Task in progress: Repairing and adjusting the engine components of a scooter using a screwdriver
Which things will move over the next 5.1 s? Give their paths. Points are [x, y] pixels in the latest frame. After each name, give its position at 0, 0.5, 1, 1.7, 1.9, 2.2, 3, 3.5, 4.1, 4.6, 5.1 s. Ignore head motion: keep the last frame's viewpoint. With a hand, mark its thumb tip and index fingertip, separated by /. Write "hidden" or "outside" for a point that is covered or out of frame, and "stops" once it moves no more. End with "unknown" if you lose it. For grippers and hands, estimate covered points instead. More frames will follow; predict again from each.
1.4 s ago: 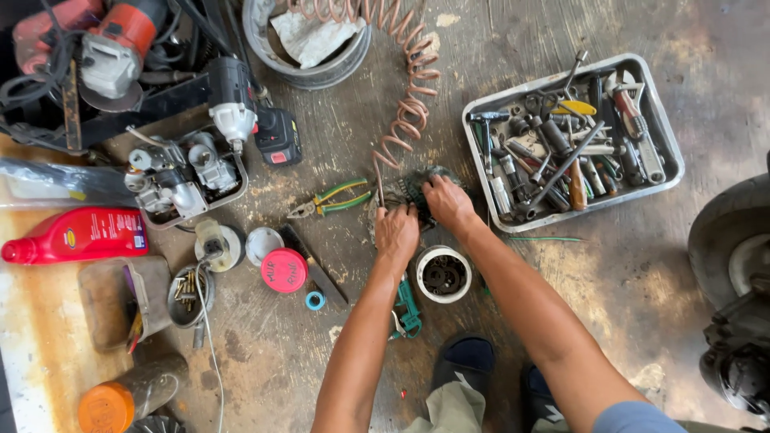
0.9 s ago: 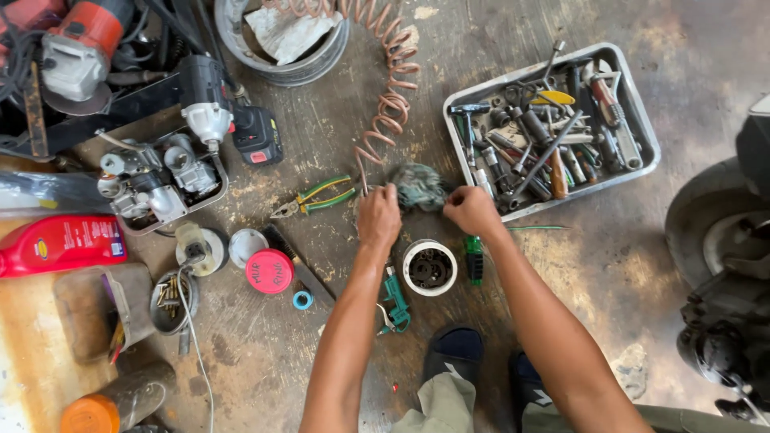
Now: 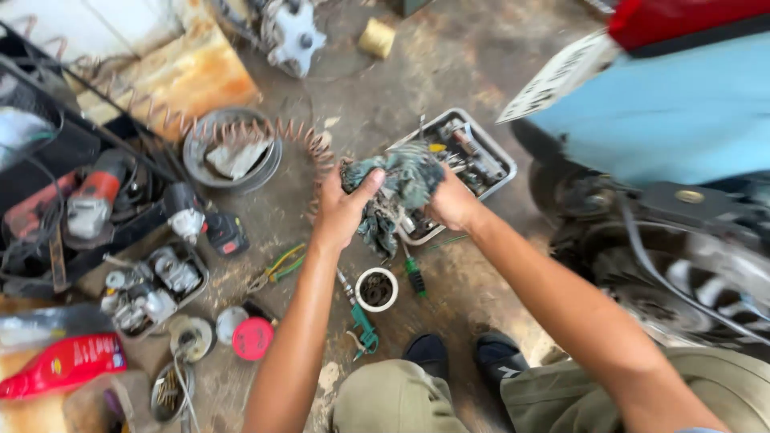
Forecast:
dirty grey-green rag: [395, 190] [594, 241] outside [769, 192] outside outside [769, 192] [768, 196] outside [766, 211] [741, 178]
left hand: [373, 175]/[364, 170] [584, 246]/[602, 222] [748, 244]/outside [763, 202]/outside [766, 189]/outside [759, 193]/outside [763, 197]/outside [761, 200]/outside outside [747, 211]/outside [727, 178]/[748, 161]
right hand: [407, 191]/[400, 181] [626, 239]/[618, 241] outside outside outside outside outside outside outside outside outside

